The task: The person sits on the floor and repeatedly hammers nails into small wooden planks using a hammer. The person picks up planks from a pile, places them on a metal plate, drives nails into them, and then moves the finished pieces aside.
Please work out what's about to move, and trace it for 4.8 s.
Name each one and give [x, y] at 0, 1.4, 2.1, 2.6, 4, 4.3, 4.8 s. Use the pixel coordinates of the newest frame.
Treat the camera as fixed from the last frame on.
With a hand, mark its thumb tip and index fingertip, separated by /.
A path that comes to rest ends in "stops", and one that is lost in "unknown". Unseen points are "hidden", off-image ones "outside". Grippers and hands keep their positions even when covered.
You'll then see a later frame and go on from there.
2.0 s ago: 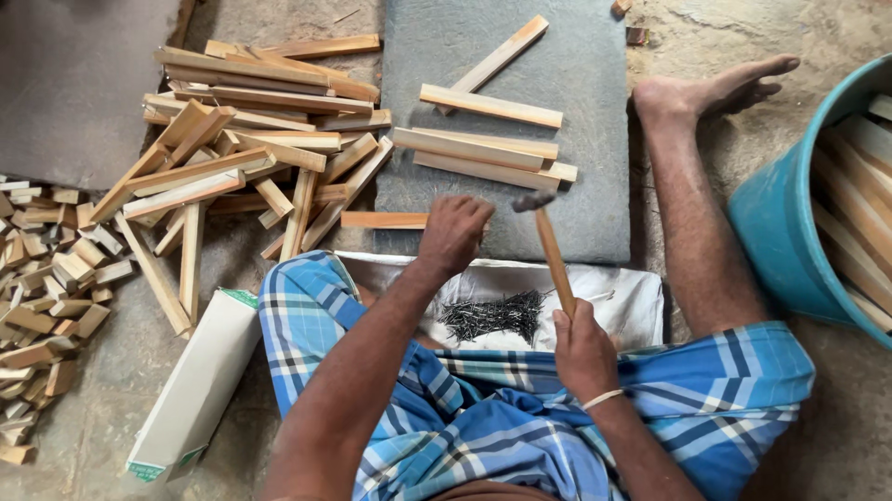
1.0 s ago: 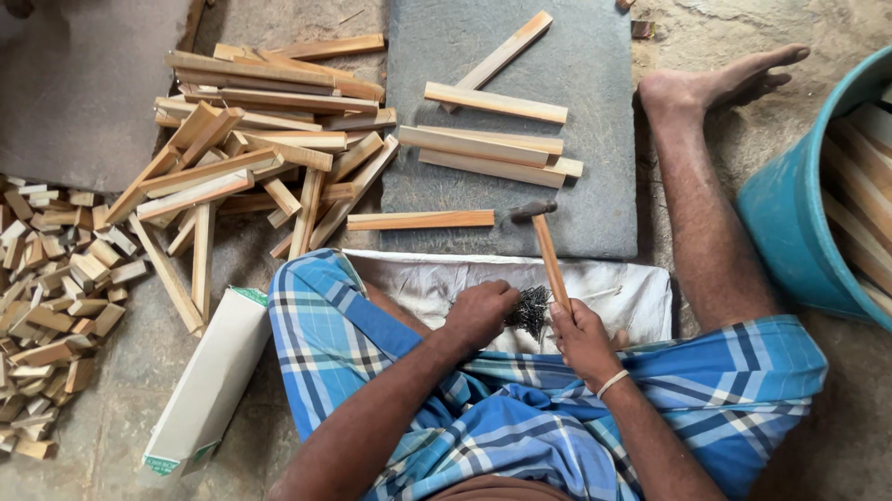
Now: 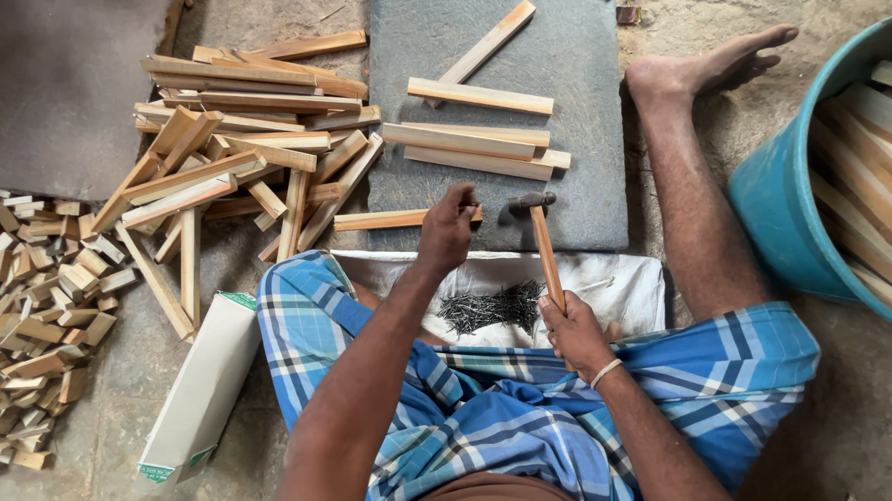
wooden-handled hammer: [545, 250] [549, 241] [574, 234] [564, 236] [543, 252] [544, 250] [517, 237]
orange-brown wooden plank: [408, 218] [390, 220] [187, 188] stops
pale wooden plank: [477, 163] [477, 163] [466, 179] [448, 217] [399, 213] stops
left hand: [469, 208]/[472, 190] [455, 220]/[473, 198] [413, 182]/[387, 167] [409, 237]/[416, 224] [466, 218]/[473, 205] [466, 200]/[465, 179] [462, 203]/[463, 187]
right hand: [540, 299]/[543, 313] [559, 295]/[565, 294] [570, 283]/[566, 294] [566, 286]/[561, 298] [544, 302]/[541, 311] [542, 301]/[541, 314] [535, 298]/[552, 284]

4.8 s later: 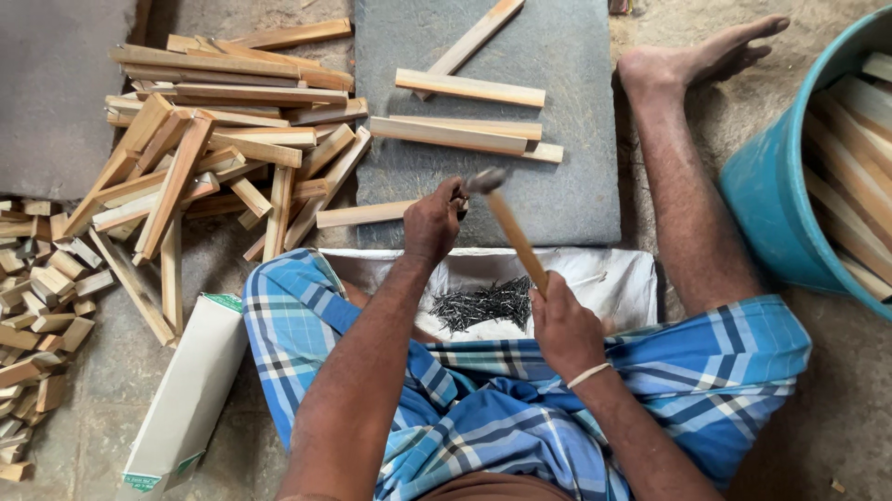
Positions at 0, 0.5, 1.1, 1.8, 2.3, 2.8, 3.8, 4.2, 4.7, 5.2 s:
wooden-handled hammer: [514, 234] [511, 236] [557, 244] [541, 265] [526, 254] [541, 254] [532, 234] [543, 245] [533, 234] [532, 232]
pale wooden plank: [390, 212] [394, 215] [403, 190] [397, 222] [397, 222] [397, 222] [379, 217] [386, 214] stops
left hand: [458, 199]/[458, 183] [448, 202]/[441, 170] [354, 157]/[336, 150] [478, 306]/[490, 296] [476, 303]/[486, 291] [445, 224]/[447, 220] [454, 208]/[454, 179] [466, 210]/[461, 180] [461, 207]/[460, 182] [451, 223]/[464, 201]
right hand: [533, 295]/[549, 281] [541, 296]/[555, 289] [552, 290]/[553, 305] [540, 322]/[543, 334] [529, 309]/[529, 316] [536, 302]/[534, 313] [544, 302]/[555, 285] [547, 308]/[557, 296] stops

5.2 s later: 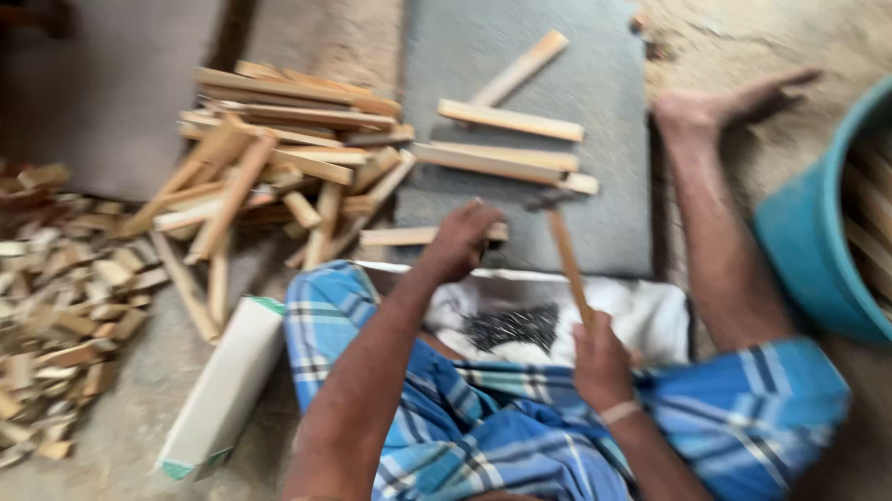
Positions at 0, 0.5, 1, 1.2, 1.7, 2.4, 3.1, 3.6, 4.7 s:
wooden-handled hammer: [567, 257] [597, 281] [603, 276] [601, 276] [570, 276] [580, 276] [575, 263] [626, 306] [573, 290]
pale wooden plank: [431, 235] [182, 98] stops
pale plank with orange edge: [489, 164] [489, 164] [510, 179] [492, 209] [452, 229] [452, 229] [442, 229] [445, 230] [459, 235]
left hand: [487, 243]/[502, 223] [421, 162]/[418, 125] [473, 196]/[478, 202] [456, 223]/[459, 215] [535, 328]/[541, 321] [507, 244]/[513, 233] [509, 225]/[514, 212] [499, 225]/[501, 196] [508, 312]/[515, 299]
right hand: [581, 329]/[590, 326] [583, 324]/[582, 335] [584, 321]/[584, 331] [589, 319]/[582, 327] [574, 325]/[571, 339] [574, 324]/[570, 333] [582, 328]/[597, 314] [596, 343]/[607, 325] [567, 341]/[568, 351]

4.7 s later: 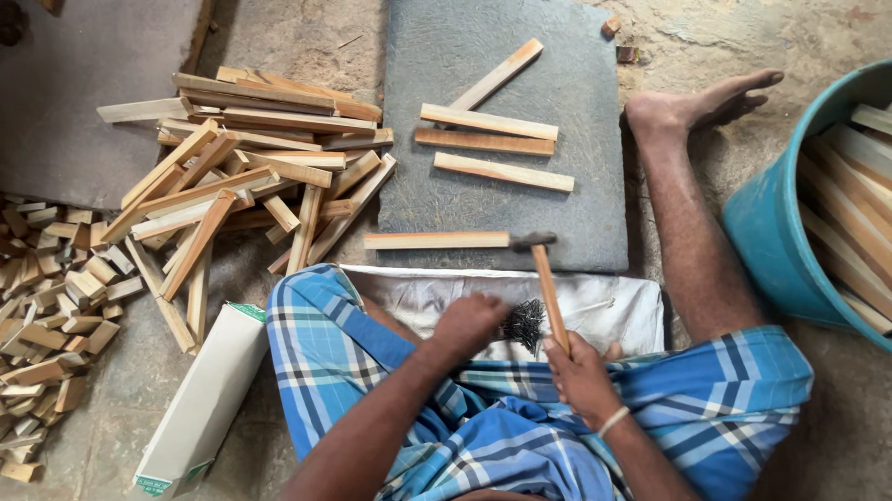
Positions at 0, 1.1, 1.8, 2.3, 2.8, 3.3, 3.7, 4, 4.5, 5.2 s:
wooden-handled hammer: [548, 289] [540, 281] [540, 274] [556, 262] [566, 268] [603, 241] [605, 248] [596, 251] [530, 270] [553, 270]
pale plank with orange edge: [436, 241] [400, 244] [403, 241] [401, 240] [401, 243] [229, 164] stops
cream plank with reddish patch: [503, 171] [503, 171] [503, 171] [503, 171] [503, 171] [505, 165] [502, 175] [449, 219] [406, 234] [406, 234]
left hand: [487, 315]/[493, 302] [471, 233]/[467, 216] [467, 233]/[473, 215] [464, 235]/[466, 209] [462, 246]/[478, 227] [460, 181]/[451, 145] [462, 196]/[467, 186] [412, 222]/[421, 206] [509, 329]/[510, 323] [450, 238]/[457, 230]
right hand: [544, 340]/[545, 350] [541, 335]/[539, 339] [545, 328]/[549, 328] [562, 328]/[575, 314] [568, 320]/[571, 332] [593, 285]/[582, 295] [588, 289]/[586, 306] [581, 296]/[581, 313] [537, 321]/[542, 336] [546, 315]/[548, 329]

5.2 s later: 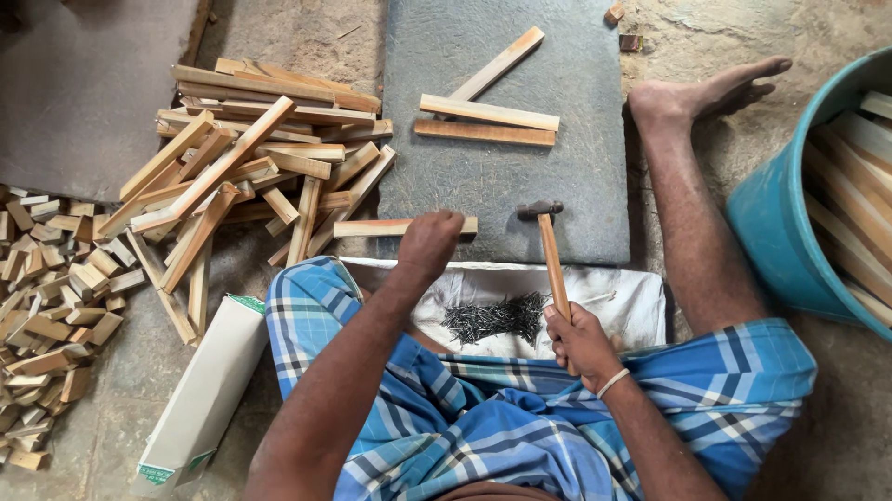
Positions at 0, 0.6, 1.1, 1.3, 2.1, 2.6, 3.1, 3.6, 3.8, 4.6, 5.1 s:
wooden-handled hammer: [553, 262] [543, 240] [601, 257] [523, 249] [566, 275] [535, 262] [544, 263] [540, 251] [523, 259] [580, 254] [583, 256]
cream plank with reddish patch: [403, 227] [398, 222] [400, 222] [402, 222] [431, 228] [406, 224] [410, 224] [408, 225] [407, 226] [360, 197] [155, 78]
two-tone orange wooden plank: [484, 132] [484, 132] [484, 132] [484, 132] [484, 132] [484, 132] [484, 132] [484, 132] [484, 132] [484, 132] [498, 115]
left hand: [450, 229]/[457, 220] [475, 226]/[472, 200] [474, 232]/[462, 188] [471, 233]/[460, 189] [426, 242]/[402, 213] [496, 311]/[497, 300] [469, 214]/[471, 200] [476, 216]/[476, 205] [474, 217]/[474, 205] [431, 199]/[450, 177] [486, 153]/[478, 121]
right hand: [545, 306]/[547, 321] [552, 308]/[563, 296] [570, 310]/[580, 292] [544, 308]/[561, 304] [564, 329]/[566, 349] [538, 314]/[540, 325] [545, 313]/[541, 323] [549, 312]/[558, 309] [544, 313]/[560, 308] [574, 308]/[577, 313] [565, 297]/[562, 304]

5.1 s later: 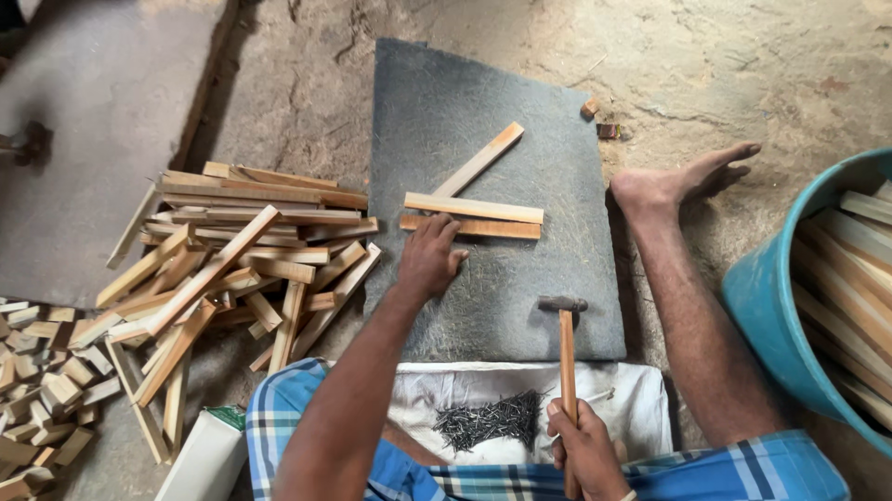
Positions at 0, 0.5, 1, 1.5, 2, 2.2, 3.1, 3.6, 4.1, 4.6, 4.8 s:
wooden-handled hammer: [567, 359] [566, 365] [528, 354] [526, 358] [545, 364] [535, 366] [561, 360] [545, 361] [540, 354] [529, 367] [528, 365]
two-tone orange wooden plank: [471, 227] [472, 285] [407, 350] [407, 350] [407, 350] [387, 344] [380, 330] [379, 330] [432, 323] [394, 331] [394, 331]
left hand: [462, 255]/[453, 224] [427, 292]/[437, 287] [496, 426]/[503, 407] [490, 412]/[489, 395] [456, 327]/[459, 309] [459, 308]/[461, 286] [448, 310]/[450, 287] [445, 293]/[447, 279] [403, 339]/[387, 324] [492, 429]/[497, 417] [493, 411]/[481, 390]
right hand: [551, 407]/[549, 412] [551, 405]/[549, 414] [532, 406]/[531, 419] [520, 406]/[524, 416] [545, 420]/[535, 411] [536, 420]/[526, 411] [553, 432]/[566, 412] [544, 412]/[550, 418] [543, 415]/[542, 425] [529, 421]/[531, 427] [527, 419]/[531, 427]

